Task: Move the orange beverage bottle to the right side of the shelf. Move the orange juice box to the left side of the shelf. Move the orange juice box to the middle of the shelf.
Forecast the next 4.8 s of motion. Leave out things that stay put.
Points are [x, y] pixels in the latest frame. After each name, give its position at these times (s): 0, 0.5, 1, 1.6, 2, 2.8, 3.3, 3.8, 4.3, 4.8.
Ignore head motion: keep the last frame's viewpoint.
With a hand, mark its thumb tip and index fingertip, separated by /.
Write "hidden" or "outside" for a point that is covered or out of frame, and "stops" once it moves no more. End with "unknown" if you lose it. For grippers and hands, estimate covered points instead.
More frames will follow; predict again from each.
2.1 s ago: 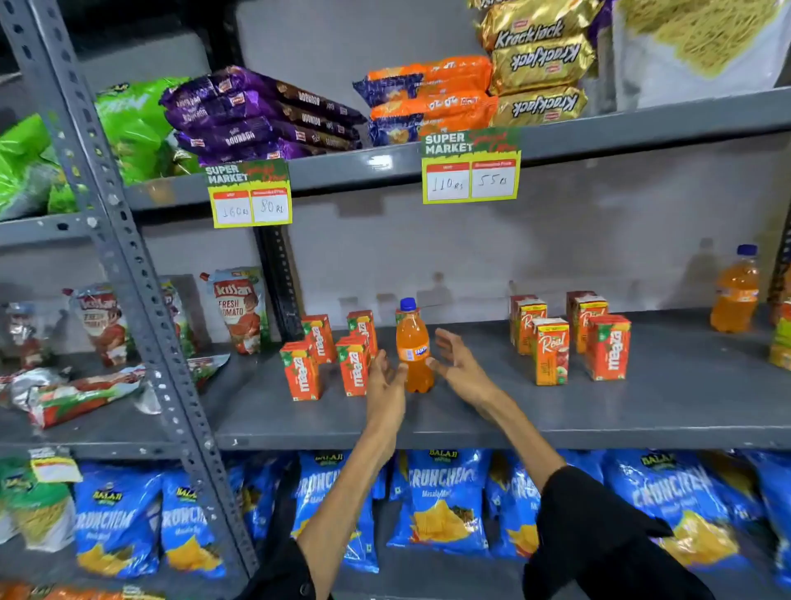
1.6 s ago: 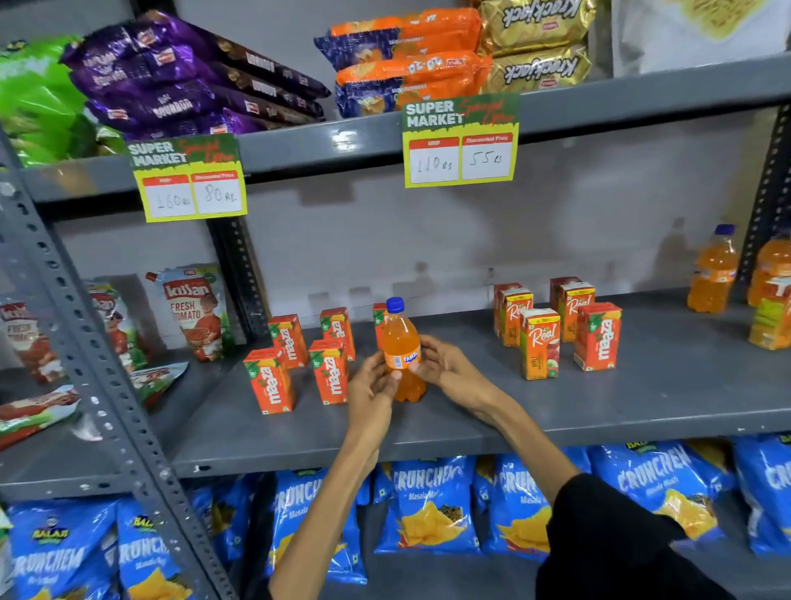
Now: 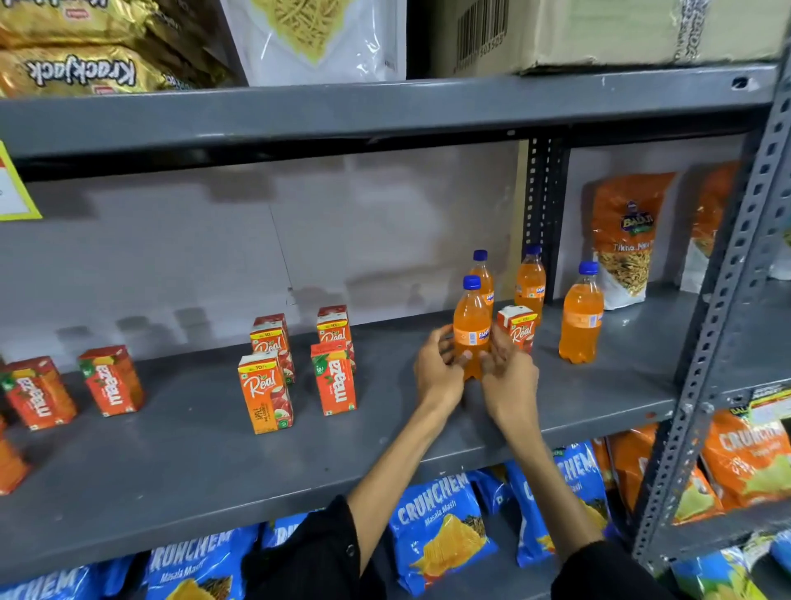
orange Maaza juice box: [334, 379] [334, 379] [334, 374] [242, 446] [72, 453] [80, 423] stops
orange Real juice box: [518, 328] [518, 328] [518, 328] [518, 328] [518, 328] [518, 328] [518, 328] [518, 328] [518, 344] [412, 374]
left hand: [469, 354]/[450, 330] [341, 386]/[325, 367] [336, 400]/[323, 369] [225, 472]/[213, 432] [55, 481]/[52, 440] [6, 465]/[2, 439] [351, 451]/[350, 445] [511, 368]/[511, 345] [521, 366]/[508, 344] [400, 390]/[394, 374]
right hand: [484, 355]/[493, 322] [378, 385]/[373, 353] [340, 397]/[340, 365] [241, 472]/[234, 427] [76, 476]/[76, 435] [102, 458]/[122, 416] [420, 423]/[413, 418] [535, 361]/[527, 334] [531, 363]/[527, 337] [418, 393]/[415, 361]

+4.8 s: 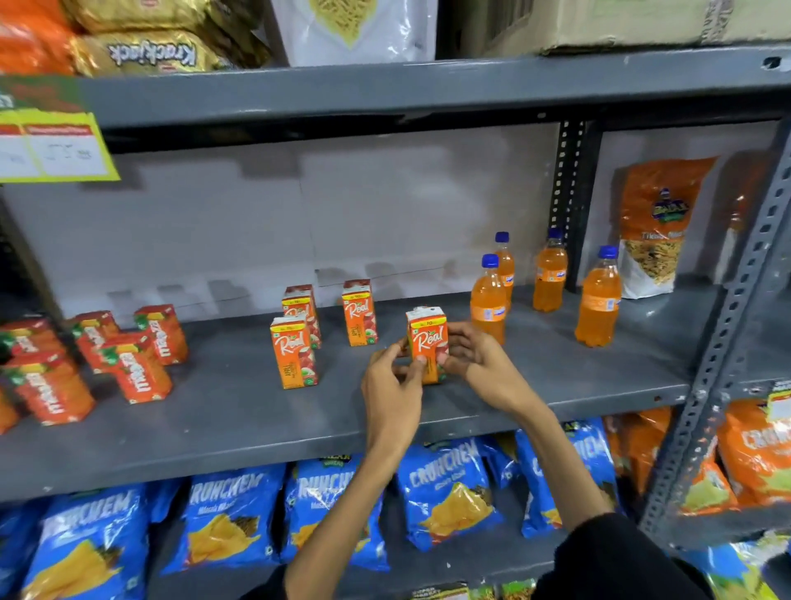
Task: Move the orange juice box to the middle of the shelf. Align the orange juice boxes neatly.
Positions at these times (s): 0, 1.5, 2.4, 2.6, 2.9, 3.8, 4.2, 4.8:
orange Real juice box: [428, 344] [364, 344] stops
orange Maaza juice box: [49, 387] [49, 387] [64, 381] stops
left hand: [416, 356]/[411, 342] [20, 447]/[1, 433] [69, 403]/[23, 388] [67, 403]/[21, 388] [70, 403]/[16, 391] [325, 381]/[274, 372] [306, 381]/[278, 374] [313, 379]/[281, 366]
right hand: [432, 360]/[431, 331] [129, 417]/[151, 384] [105, 400]/[162, 372] [101, 401]/[160, 372] [85, 403]/[155, 374] [337, 376]/[391, 357] [342, 372]/[379, 358] [341, 370]/[379, 355]

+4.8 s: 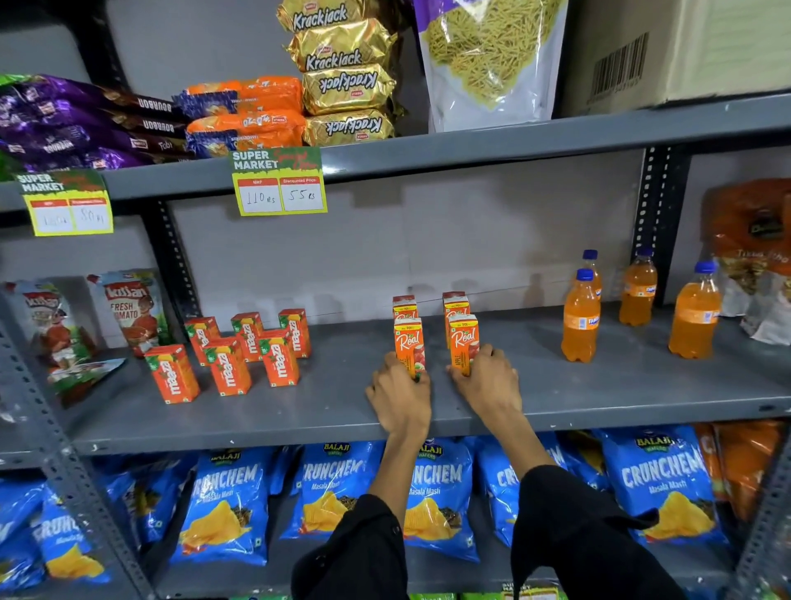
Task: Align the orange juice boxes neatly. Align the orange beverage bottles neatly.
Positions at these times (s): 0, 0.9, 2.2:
orange soda bottle with blue cap: [581, 318] [576, 319] [612, 313]
left hand: [426, 373]/[399, 360] [612, 355]/[557, 329] [640, 344]/[606, 330]
right hand: [449, 366]/[480, 356] [662, 353]/[730, 345] [672, 341]/[704, 329]

